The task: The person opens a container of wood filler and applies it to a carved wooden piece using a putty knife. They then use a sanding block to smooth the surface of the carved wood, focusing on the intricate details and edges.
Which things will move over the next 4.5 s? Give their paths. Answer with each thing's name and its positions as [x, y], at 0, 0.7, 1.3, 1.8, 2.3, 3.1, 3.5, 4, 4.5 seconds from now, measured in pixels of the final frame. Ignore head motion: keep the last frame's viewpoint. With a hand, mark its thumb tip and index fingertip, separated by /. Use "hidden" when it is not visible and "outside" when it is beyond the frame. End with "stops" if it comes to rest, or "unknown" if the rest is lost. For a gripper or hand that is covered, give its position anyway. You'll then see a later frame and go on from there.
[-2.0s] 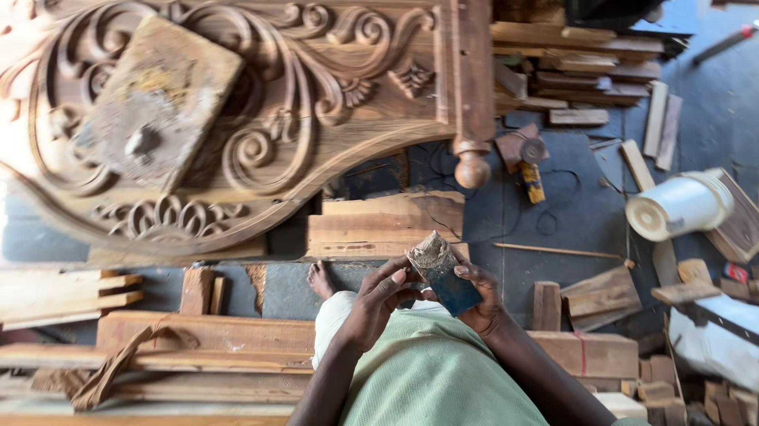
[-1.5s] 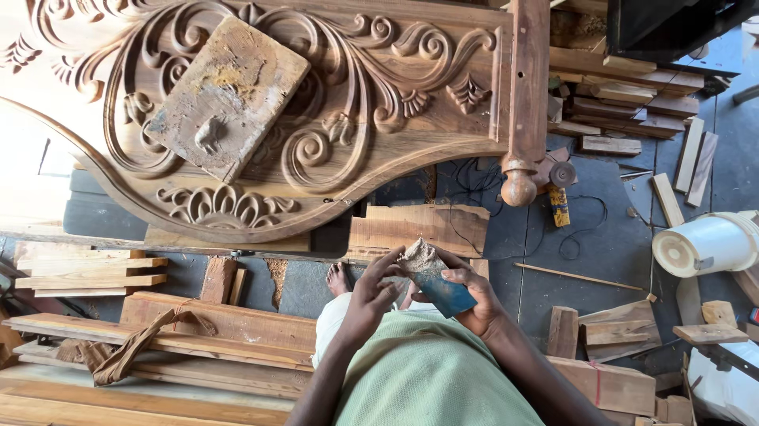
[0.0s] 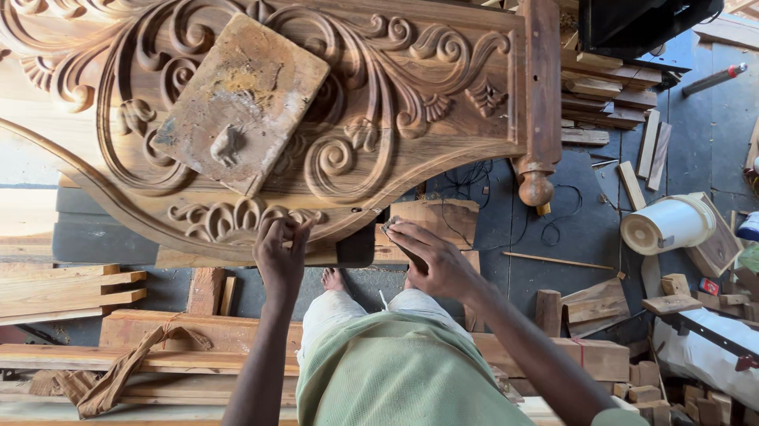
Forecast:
blue putty scraper blade: [406, 246] [381, 217] [375, 212] [380, 222] [400, 237] [463, 270] [466, 268] [408, 227] [392, 227]
left hand: [307, 224]/[295, 233] [293, 214]/[282, 225] [289, 217]/[279, 228] [291, 214]/[281, 226] [300, 222]/[292, 220] [386, 244]/[365, 206] [398, 237]/[379, 191] [345, 225]/[339, 220] [300, 262]/[295, 257]
right hand: [413, 264]/[390, 232] [396, 244]/[372, 225] [390, 227]/[378, 197] [395, 239]/[376, 214] [420, 248]/[403, 238] [466, 282]/[454, 258] [467, 282]/[454, 256] [415, 246]/[402, 219] [397, 242]/[385, 215]

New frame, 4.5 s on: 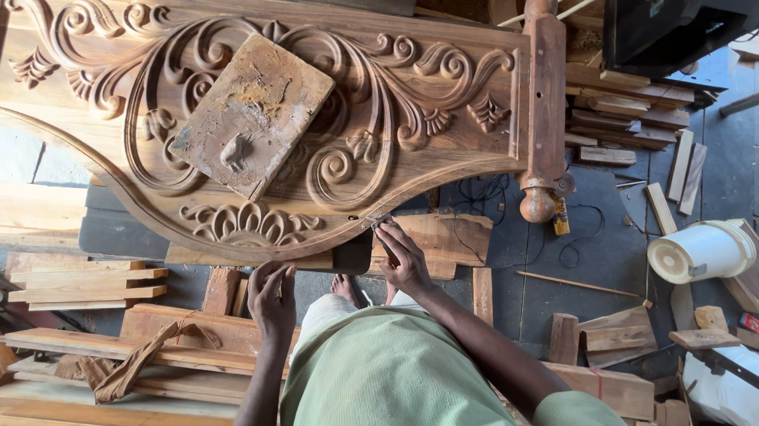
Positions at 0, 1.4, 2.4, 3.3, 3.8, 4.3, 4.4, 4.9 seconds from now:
blue putty scraper blade: [384, 240] [417, 261] [390, 244] [383, 238] [390, 247] [400, 227] stops
left hand: [293, 271]/[288, 266] [410, 276]/[397, 266] [308, 221]/[303, 208] [317, 220]/[312, 203] stops
right hand: [389, 255]/[378, 229] [425, 262]/[419, 235] [388, 245]/[402, 221] [377, 245]/[391, 221] [391, 266]/[392, 239] [402, 241]/[402, 215] [401, 242]/[402, 214] [396, 248]/[400, 219]

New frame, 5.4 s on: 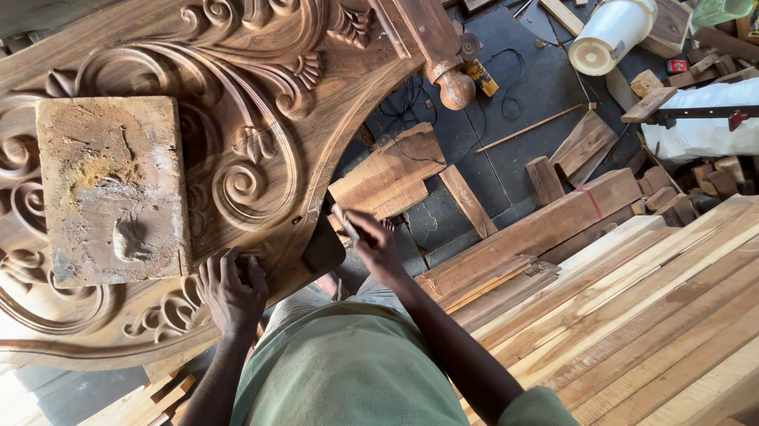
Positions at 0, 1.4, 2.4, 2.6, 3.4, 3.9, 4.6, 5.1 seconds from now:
blue putty scraper blade: [347, 226] [490, 96] outside [410, 19] [469, 89] outside [432, 37] [461, 63]
left hand: [251, 259]/[240, 248] [216, 265]/[202, 260] [367, 285]/[337, 304] [360, 261]/[329, 277] [332, 107]/[300, 82] [332, 112]/[293, 94] [337, 114]/[298, 100] [334, 114]/[297, 100]
right hand: [356, 245]/[346, 215] [487, 119]/[498, 73] [430, 32]/[417, 6] [431, 41]/[413, 27] [475, 97]/[455, 73] outside [452, 21]/[427, 25] [488, 46]/[457, 64]

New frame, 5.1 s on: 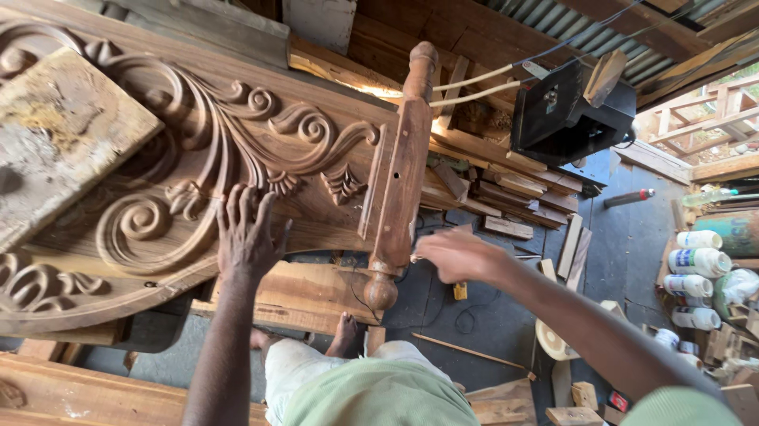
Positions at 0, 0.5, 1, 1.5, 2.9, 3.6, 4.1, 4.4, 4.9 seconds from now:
blue putty scraper blade: [419, 254] [416, 293] [270, 361] [197, 318] [184, 316] [189, 322] [217, 299] [201, 313] [183, 321]
left hand: [288, 220]/[266, 189] [288, 218]/[269, 189] [174, 232]/[157, 202] [133, 304]/[138, 268] [134, 308]/[142, 268] [139, 308]/[152, 268] [134, 307]/[145, 271] [138, 307]/[148, 268] [127, 302]/[133, 279]
right hand: [446, 258]/[416, 251] [438, 295]/[402, 265] [263, 371]/[262, 334] [183, 339]/[201, 305] [171, 315]/[199, 296] [178, 336]/[195, 302] [205, 322]/[226, 283] [200, 330]/[209, 288] [182, 342]/[197, 304]

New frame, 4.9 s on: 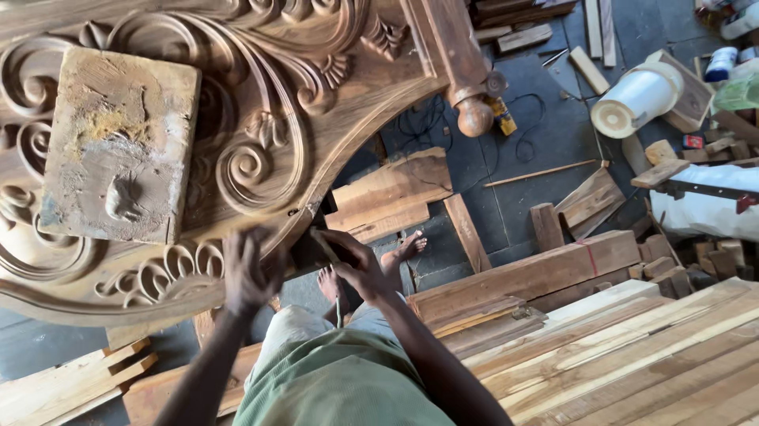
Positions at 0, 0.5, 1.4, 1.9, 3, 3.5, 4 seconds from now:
blue putty scraper blade: [327, 250] [409, 271] [315, 235] [330, 230] [341, 247] [339, 241] [331, 241]
left hand: [282, 249]/[274, 230] [302, 244]/[310, 256] [251, 328]/[262, 310] [248, 335]/[259, 314] [289, 259]/[275, 218] [285, 252]/[272, 220] [290, 250]/[274, 221]
right hand: [337, 264]/[330, 232] [412, 276]/[406, 243] [344, 234]/[316, 245] [361, 240]/[356, 230] [347, 248]/[345, 219] [340, 232]/[336, 209] [329, 232]/[333, 211]

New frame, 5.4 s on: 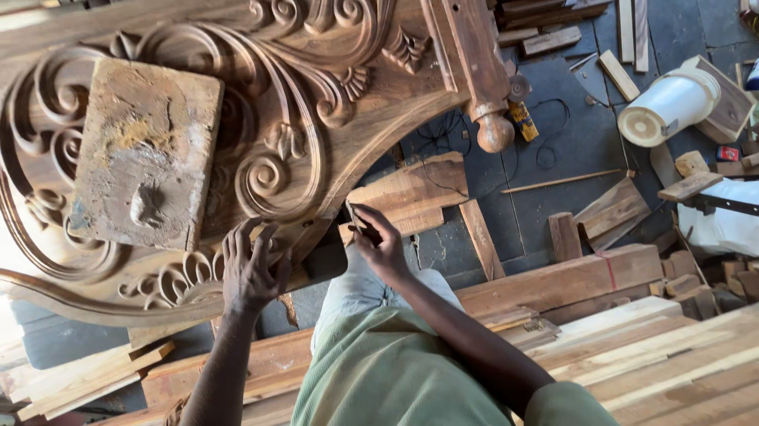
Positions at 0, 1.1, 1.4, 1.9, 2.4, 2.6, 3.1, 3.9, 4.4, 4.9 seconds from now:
blue putty scraper blade: [356, 221] [338, 218] [342, 218] [348, 219] [372, 255] [360, 250] [349, 248] [333, 252] [332, 253] [373, 245]
left hand: [286, 252]/[273, 223] [249, 239]/[217, 222] [246, 245]/[220, 226] [256, 246]/[234, 225] [331, 257]/[324, 214] [327, 254]/[323, 215] [279, 256]/[258, 222] [282, 251]/[259, 221] [284, 252]/[264, 219] [283, 248]/[266, 221]
right hand: [354, 233]/[357, 206] [373, 227]/[343, 235] [354, 233]/[320, 244] [370, 235]/[353, 229] [375, 247]/[365, 226] [360, 242]/[352, 222] [352, 239]/[344, 222] [332, 239]/[334, 228] [330, 247]/[332, 231] [376, 257]/[369, 233]

